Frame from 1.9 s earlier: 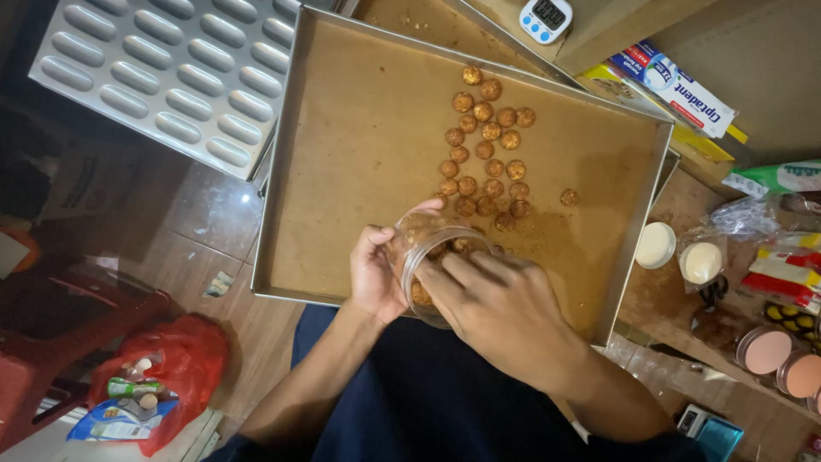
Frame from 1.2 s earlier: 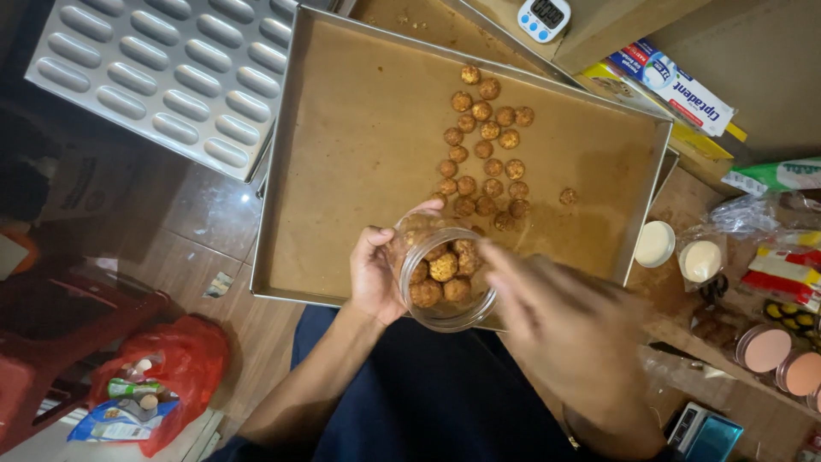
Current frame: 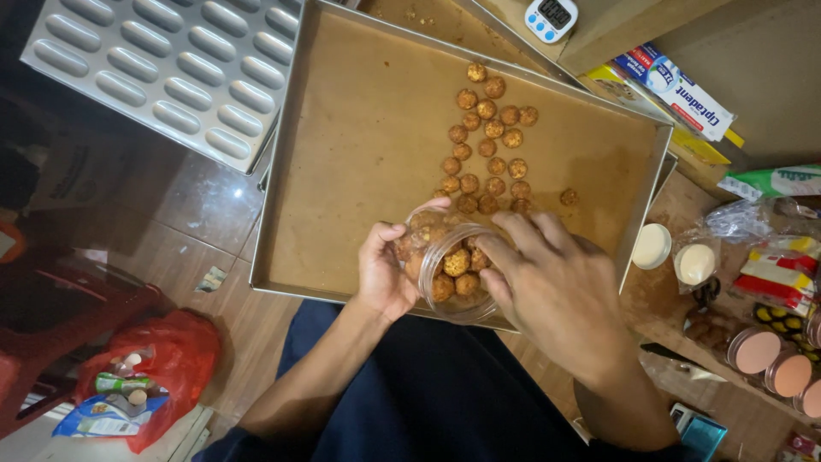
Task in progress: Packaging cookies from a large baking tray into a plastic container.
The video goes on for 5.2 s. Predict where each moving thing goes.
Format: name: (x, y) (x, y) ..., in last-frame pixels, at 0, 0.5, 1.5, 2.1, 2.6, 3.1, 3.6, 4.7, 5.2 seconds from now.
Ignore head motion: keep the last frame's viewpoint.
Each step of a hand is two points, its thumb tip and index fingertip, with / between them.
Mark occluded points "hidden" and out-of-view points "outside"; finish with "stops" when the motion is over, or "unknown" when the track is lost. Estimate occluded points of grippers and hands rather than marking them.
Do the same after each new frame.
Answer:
clear round plastic container: (450, 263) (451, 265) (377, 264) (283, 229) (310, 235) (345, 246) (353, 246) (389, 250) (411, 240)
round golden-brown cookie: (488, 148) (488, 148) (488, 148) (488, 148) (488, 148) (488, 148) (488, 148) (487, 148) (422, 232)
left hand: (401, 225)/(448, 201) (402, 226)/(450, 203) (344, 214)/(389, 191) (264, 198)/(299, 172) (282, 208)/(318, 175) (317, 210)/(352, 188) (317, 214)/(357, 183) (331, 220)/(370, 186) (355, 217)/(390, 180)
right hand: (483, 275)/(487, 240) (486, 284)/(489, 243) (582, 205)/(590, 194) (548, 216)/(551, 204) (497, 255)/(497, 249) (466, 278)/(484, 272) (463, 280)/(483, 272) (484, 154)/(501, 142) (422, 251)/(441, 221)

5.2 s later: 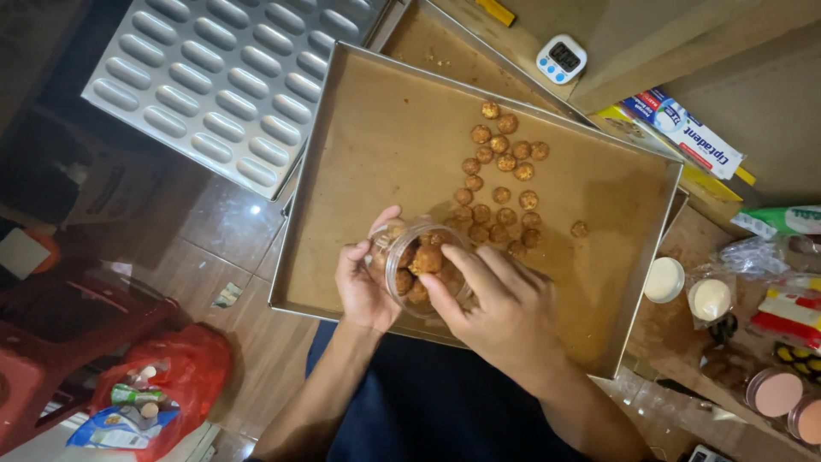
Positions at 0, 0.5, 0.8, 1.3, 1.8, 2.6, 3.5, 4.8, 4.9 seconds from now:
clear round plastic container: (417, 266) (419, 267) (422, 267) (429, 274) (428, 275) (433, 283) (360, 262) (426, 287) (426, 288)
round golden-brown cookie: (531, 221) (531, 221) (531, 221) (531, 221) (531, 221) (531, 221) (539, 240) (442, 289) (440, 291)
left hand: (364, 242)/(399, 208) (369, 243)/(401, 212) (371, 244)/(405, 212) (378, 245)/(412, 215) (379, 246)/(413, 216) (391, 249)/(428, 228) (315, 244)/(352, 214) (384, 255)/(420, 230) (385, 255)/(423, 231)
right hand: (426, 278)/(445, 250) (426, 262)/(441, 236) (431, 253)/(444, 237) (448, 271)/(451, 252) (451, 275)/(448, 248) (462, 294)/(453, 251) (534, 250)/(532, 237) (448, 307)/(452, 285) (444, 313)/(446, 285)

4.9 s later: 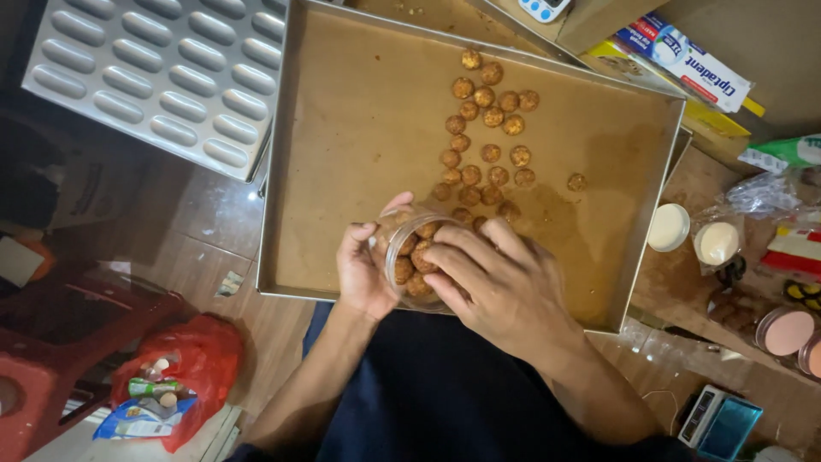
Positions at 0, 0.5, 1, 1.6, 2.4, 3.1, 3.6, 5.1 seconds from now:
clear round plastic container: (417, 255) (417, 258) (419, 258) (370, 243) (379, 67) (371, 198) (391, 246) (420, 246)
round golden-brown cookie: (425, 257) (424, 256) (424, 256) (373, 242) (375, 75) (371, 195) (389, 243) hidden
round golden-brown cookie: (490, 153) (490, 153) (490, 153) (490, 153) (490, 153) (490, 153) (495, 137) (414, 228)
left hand: (370, 224)/(409, 196) (372, 224)/(411, 197) (371, 225)/(410, 198) (320, 225)/(358, 192) (287, 97)/(380, 22) (310, 179)/(361, 149) (333, 220)/(376, 188) (370, 218)/(408, 191)
right hand: (430, 279)/(429, 251) (431, 279)/(430, 251) (451, 282)/(457, 252) (546, 171)/(550, 150) (525, 157)/(536, 144) (519, 155)/(533, 132) (491, 148)/(498, 127) (415, 245)/(427, 223)

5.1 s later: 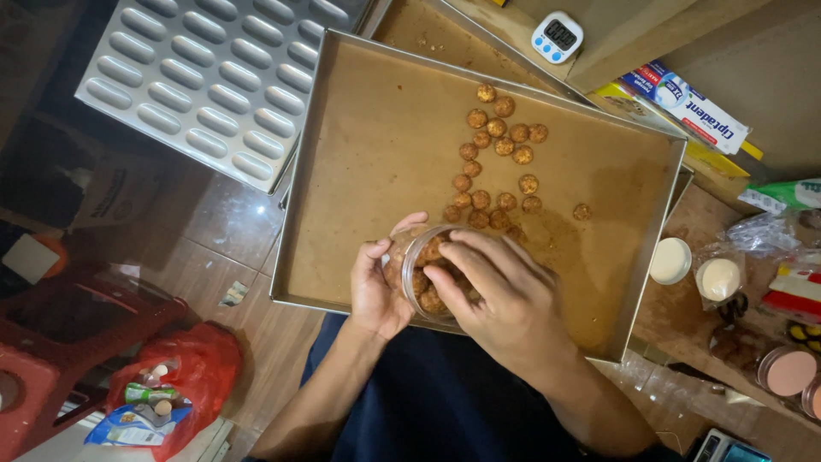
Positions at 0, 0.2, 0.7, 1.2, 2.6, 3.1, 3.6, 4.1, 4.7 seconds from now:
clear round plastic container: (431, 269) (431, 270) (427, 266) (402, 257) (396, 250) (385, 252) (380, 258) (384, 271) (407, 266)
round golden-brown cookie: hidden hidden (427, 265) (401, 254) (395, 249) (385, 251) (380, 255) (383, 267) (393, 270)
round golden-brown cookie: (434, 252) (433, 249) (409, 244) (381, 235) (375, 231) (364, 232) (360, 238) (362, 250) (402, 248)
left hand: (384, 240)/(421, 216) (386, 241)/(423, 216) (374, 238)/(411, 214) (350, 234)/(389, 207) (339, 231)/(377, 203) (335, 232)/(375, 205) (329, 233)/(370, 204) (331, 235)/(373, 207) (354, 237)/(389, 209)
right hand: (432, 268)/(445, 248) (435, 267)/(443, 246) (489, 236)/(499, 219) (530, 210)/(540, 188) (442, 231)/(433, 212) (466, 208)/(463, 191) (467, 213)/(465, 194) (470, 209)/(476, 188) (398, 269)/(424, 236)

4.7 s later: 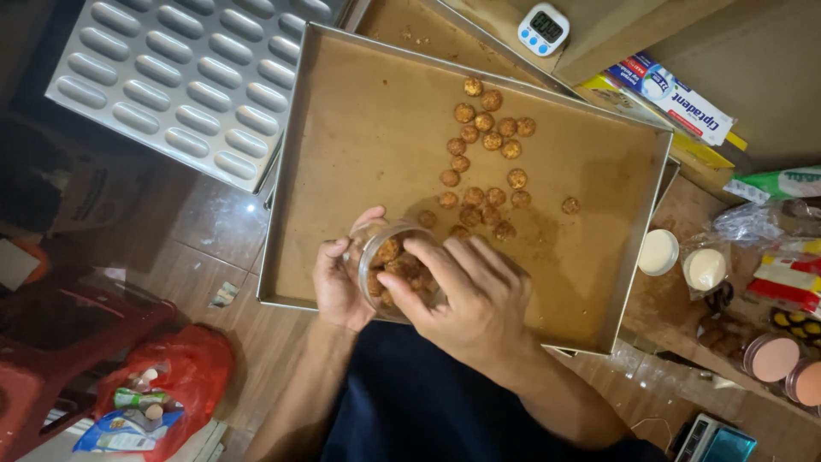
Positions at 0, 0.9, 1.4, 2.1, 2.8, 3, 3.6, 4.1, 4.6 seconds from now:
clear round plastic container: (398, 267) (399, 280) (412, 278) (415, 279) (379, 274) (378, 276) (391, 273) (405, 272) (406, 274)
round golden-brown cookie: (383, 272) (399, 276) (412, 276) (395, 273) (378, 271) (377, 273) (390, 272) hidden hidden
round golden-brown cookie: (390, 252) (510, 245) (454, 265) (417, 261) (361, 249) (360, 251) (375, 250) (397, 253) (400, 252)
round golden-brown cookie: (495, 196) (495, 196) (495, 196) (495, 196) (495, 196) (499, 193) (496, 173) (382, 294) (383, 292)
left hand: (343, 238)/(378, 209) (348, 242)/(393, 214) (357, 243)/(399, 215) (367, 244)/(406, 218) (326, 242)/(367, 214) (323, 244)/(364, 214) (333, 242)/(373, 212) (353, 242)/(391, 216) (356, 242)/(394, 217)
right hand: (386, 274)/(412, 240) (525, 260)/(532, 234) (472, 281)/(482, 256) (417, 275)/(435, 248) (519, 200)/(513, 180) (508, 204)/(490, 186) (494, 196)/(509, 164) (406, 308)/(405, 289) (400, 309)/(394, 288)

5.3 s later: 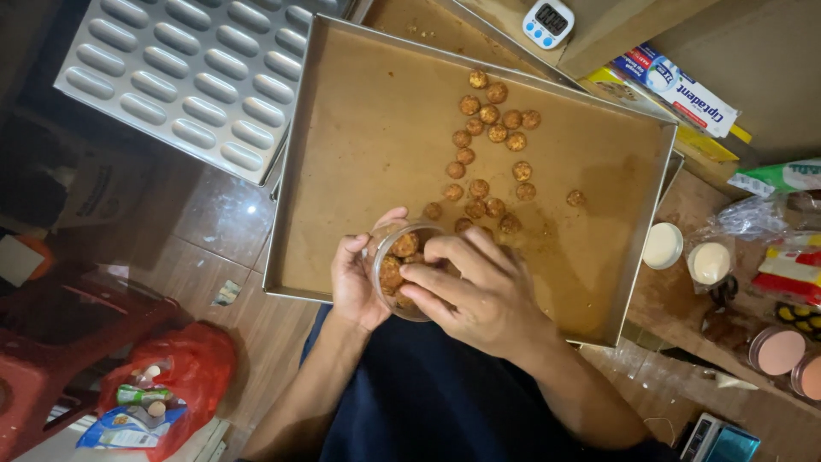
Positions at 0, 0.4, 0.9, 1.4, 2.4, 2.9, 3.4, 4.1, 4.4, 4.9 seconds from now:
clear round plastic container: (410, 267) (413, 266) (384, 263) (391, 265) (409, 268) (413, 269) (413, 268) (415, 269) (409, 270) (393, 263)
round golden-brown cookie: (404, 244) (403, 243) (367, 238) (373, 240) (403, 247) (406, 247) (408, 246) (409, 246) (401, 246) (377, 237)
round golden-brown cookie: (391, 272) (394, 268) (361, 264) (367, 264) (387, 269) (389, 270) (390, 269) (392, 269) (384, 268) (363, 260)
round golden-brown cookie: (525, 191) (525, 191) (510, 195) (502, 197) (396, 295) (399, 296) (404, 297) (407, 296) (400, 298) (383, 289)
left hand: (363, 236)/(403, 211) (364, 235)/(403, 211) (334, 232)/(375, 206) (338, 234)/(378, 208) (360, 234)/(399, 211) (362, 235)/(401, 211) (365, 235)/(404, 211) (367, 236)/(408, 212) (362, 235)/(403, 212) (344, 231)/(385, 207)
right hand: (406, 293)/(409, 273) (417, 288)/(420, 257) (525, 188)/(525, 172) (499, 211)/(506, 186) (428, 319)/(395, 299) (432, 317)/(394, 294) (431, 312)/(402, 292) (435, 308)/(413, 289) (436, 308)/(419, 294) (504, 226)/(498, 211)

